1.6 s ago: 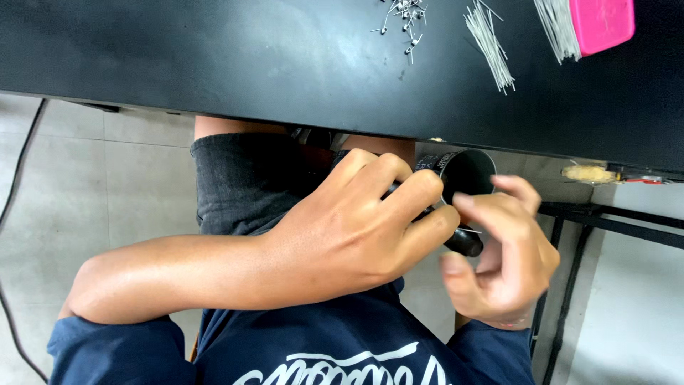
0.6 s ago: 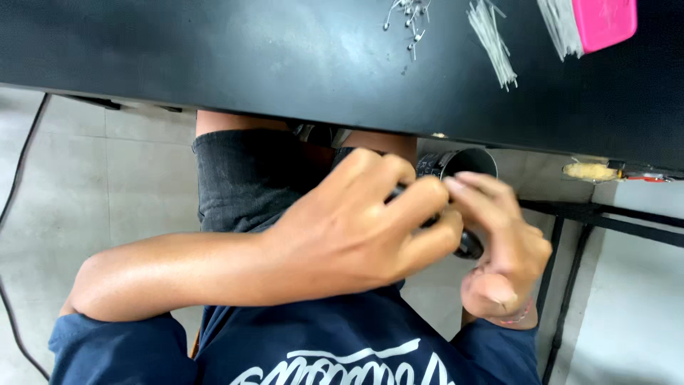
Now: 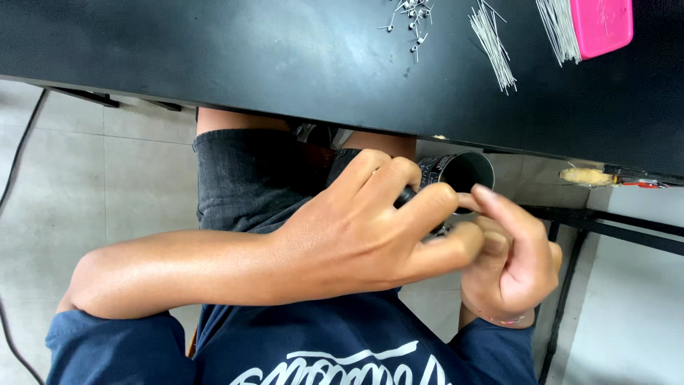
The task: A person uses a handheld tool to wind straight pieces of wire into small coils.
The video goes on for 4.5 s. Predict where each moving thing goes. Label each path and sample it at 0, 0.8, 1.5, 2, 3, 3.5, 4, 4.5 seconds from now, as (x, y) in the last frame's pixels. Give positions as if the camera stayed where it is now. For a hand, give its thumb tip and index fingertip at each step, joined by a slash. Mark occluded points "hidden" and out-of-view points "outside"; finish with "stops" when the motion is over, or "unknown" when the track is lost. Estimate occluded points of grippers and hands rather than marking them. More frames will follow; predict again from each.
black coiling tool handle with metal rod: (406, 198) (398, 191) (402, 197) (394, 220) (407, 75) (412, 8) (427, 184) (437, 264)
black winding cap: (461, 239) (451, 234) (468, 235) (467, 243) (514, 78) (496, 138) (485, 224) hidden
thin silver wire piece: hidden (448, 227) (450, 237) (452, 244) hidden hidden hidden hidden
thin silver wire piece: hidden hidden hidden hidden hidden (452, 103) (454, 181) (457, 269)
left hand: (442, 201)/(455, 218) (419, 189)/(425, 200) (431, 192)/(436, 206) (443, 275)/(457, 255) (413, 28)/outside (443, 82)/(444, 50) (427, 199)/(415, 185) (435, 243)/(417, 222)
right hand: (493, 230)/(483, 191) (431, 233)/(456, 241) (460, 238)/(464, 191) (491, 204)/(422, 179) (503, 51)/(506, 59) (479, 100)/(476, 122) (515, 218)/(516, 217) (467, 275)/(490, 287)

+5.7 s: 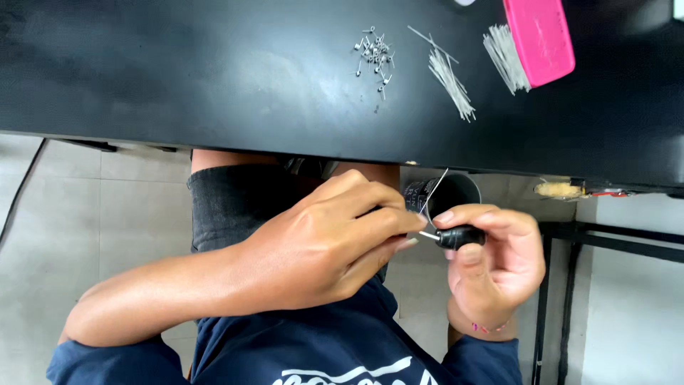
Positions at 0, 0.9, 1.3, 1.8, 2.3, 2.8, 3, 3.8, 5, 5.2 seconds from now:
black coiling tool handle with metal rod: (410, 230) (399, 228) (390, 219) (379, 208) (379, 210) (378, 216) stops
black winding cap: (461, 236) (444, 234) (431, 235) (436, 244) (440, 249) stops
thin silver wire piece: (432, 195) (427, 213) hidden hidden hidden hidden (436, 245) hidden hidden hidden
left hand: (410, 241)/(420, 224) (399, 220)/(414, 223) (405, 206)/(393, 223) (391, 197)/(403, 210) (406, 216)/(399, 235) (407, 216)/(404, 230) (393, 208)/(397, 225) (397, 214)/(394, 231) (397, 213)/(394, 234) (409, 224)/(405, 236)
right hand: (471, 248)/(479, 222) (436, 240)/(438, 224) (443, 211)/(423, 246) (418, 261)/(444, 227) (459, 226)/(440, 189) (443, 257)/(427, 198) (418, 262)/(432, 214) (419, 254)/(429, 216) (424, 255)/(429, 219) (450, 267)/(426, 204)

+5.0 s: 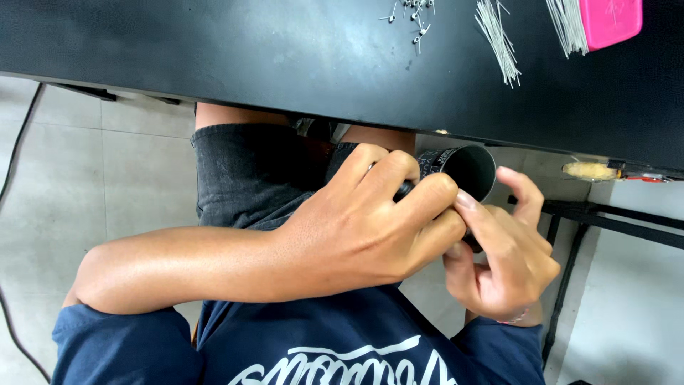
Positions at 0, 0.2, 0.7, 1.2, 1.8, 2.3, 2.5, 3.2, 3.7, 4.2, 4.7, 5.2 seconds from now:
black coiling tool handle with metal rod: (404, 191) (408, 196) (400, 186) (404, 193) (435, 203) (437, 184) (438, 176) (442, 141) (445, 246) (443, 240) (443, 191) (440, 199)
black winding cap: (472, 242) (471, 237) (469, 226) (484, 223) (502, 221) (521, 76) (522, 75) hidden hidden hidden (506, 203) (498, 218)
thin silver wire piece: hidden hidden hidden hidden hidden hidden hidden (487, 163) (472, 255) (477, 211) (482, 157) (471, 165)
left hand: (433, 191)/(425, 213) (448, 205)/(439, 217) (432, 193)/(421, 217) (449, 202)/(463, 207) (425, 207)/(469, 164) unknown
right hand: (454, 238)/(462, 198) (486, 255)/(458, 179) (472, 233)/(498, 194) (472, 240)/(486, 180) (499, 227)/(545, 187) (499, 54)/(512, 47) (517, 41)/(515, 54) (516, 195)/(517, 192) (494, 266)/(496, 257) (467, 267)/(481, 259) (513, 213)/(518, 191) (495, 232)/(496, 214)

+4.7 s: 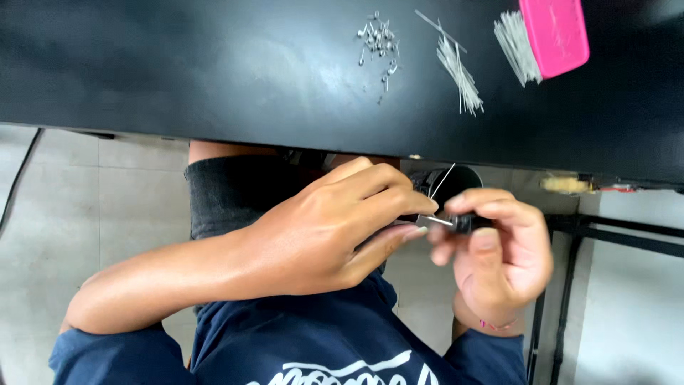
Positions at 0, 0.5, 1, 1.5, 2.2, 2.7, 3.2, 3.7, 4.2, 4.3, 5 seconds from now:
black coiling tool handle with metal rod: (408, 217) (408, 224) (404, 227) (381, 201) (382, 206) (382, 210) (387, 213) (386, 216) (384, 218) (382, 213) (377, 213)
black winding cap: (471, 224) (464, 238) (443, 238) (442, 229) (439, 240) (452, 248) (437, 246) (448, 261) (443, 251) (441, 249) (444, 255)
thin silver wire piece: (439, 186) (432, 192) (433, 215) (430, 252) hidden hidden (434, 249) (424, 235) (414, 220) (424, 245) hidden
left hand: (415, 231)/(431, 216) (414, 232)/(427, 220) (405, 218)/(422, 215) (404, 201)/(403, 210) (410, 209)/(393, 233) (413, 212)/(412, 223) (401, 206)/(413, 213) (411, 215)/(415, 232) (398, 206)/(405, 223) (394, 205)/(400, 222) (405, 213)/(403, 224)
right hand: (478, 233)/(481, 212) (462, 251)/(464, 234) (446, 233)/(448, 224) (470, 256)/(426, 207) (456, 239)/(462, 202) (435, 256)/(443, 208) (425, 253)/(453, 244) (460, 257)/(451, 208) (438, 281)/(446, 211) (420, 258)/(448, 233) (422, 252)/(441, 208)

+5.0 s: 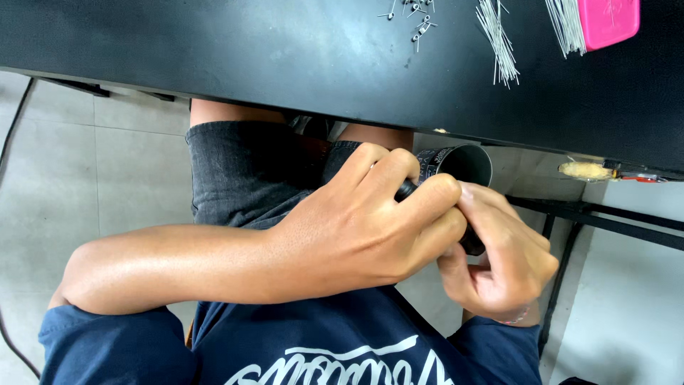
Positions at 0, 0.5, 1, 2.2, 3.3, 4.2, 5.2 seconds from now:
black coiling tool handle with metal rod: (406, 190) (403, 187) (406, 192) hidden (446, 241) (449, 255) (448, 219)
black winding cap: (472, 240) (459, 224) (469, 241) (521, 79) (477, 255) (483, 253) (483, 226)
thin silver wire piece: hidden hidden hidden hidden (474, 248) hidden (484, 173)
left hand: (441, 192)/(435, 203) (422, 181)/(428, 195) (433, 192)/(425, 214) (419, 27)/outside (439, 223)/(436, 215) (444, 262)/(490, 267) (448, 226)/(467, 209)
right hand: (448, 235)/(471, 188) (441, 233)/(468, 228) (471, 251)/(465, 192) (501, 53)/(516, 54) (508, 256)/(513, 244) (468, 276)/(487, 262) (473, 242)/(497, 246)

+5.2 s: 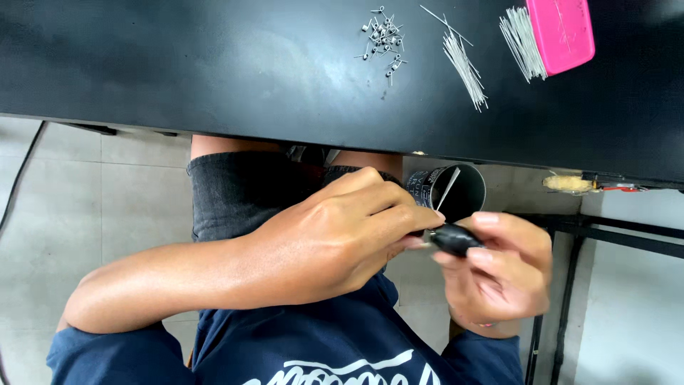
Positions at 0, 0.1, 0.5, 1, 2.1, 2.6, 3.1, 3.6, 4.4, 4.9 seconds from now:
black coiling tool handle with metal rod: (419, 233) (419, 235) (411, 225) (402, 213) (384, 210) (383, 209) (381, 208) (376, 205) (377, 208) (370, 197)
black winding cap: (456, 240) (451, 242) (440, 222) (446, 231) hidden (446, 244) (445, 251) (433, 247) (433, 239) (433, 235)
thin silver wire piece: (446, 191) (442, 192) hidden hidden hidden hidden hidden hidden hidden (415, 235)
left hand: (419, 239)/(435, 223) (424, 243)/(440, 227) (420, 221)/(420, 207) (403, 195)/(416, 202) (411, 207)/(411, 224) (404, 212)/(402, 227) (411, 210)/(406, 223) (400, 203)/(400, 220) (409, 208)/(417, 219) (387, 190)/(399, 203)
right hand: (448, 255)/(470, 257) (439, 252)/(473, 246) (443, 187)/(439, 239) (437, 239)/(451, 226) (449, 255)/(432, 194) (443, 248)/(476, 224) (429, 251)/(439, 212) (425, 254)/(445, 242) (444, 247)/(438, 198) (419, 240)/(438, 244)

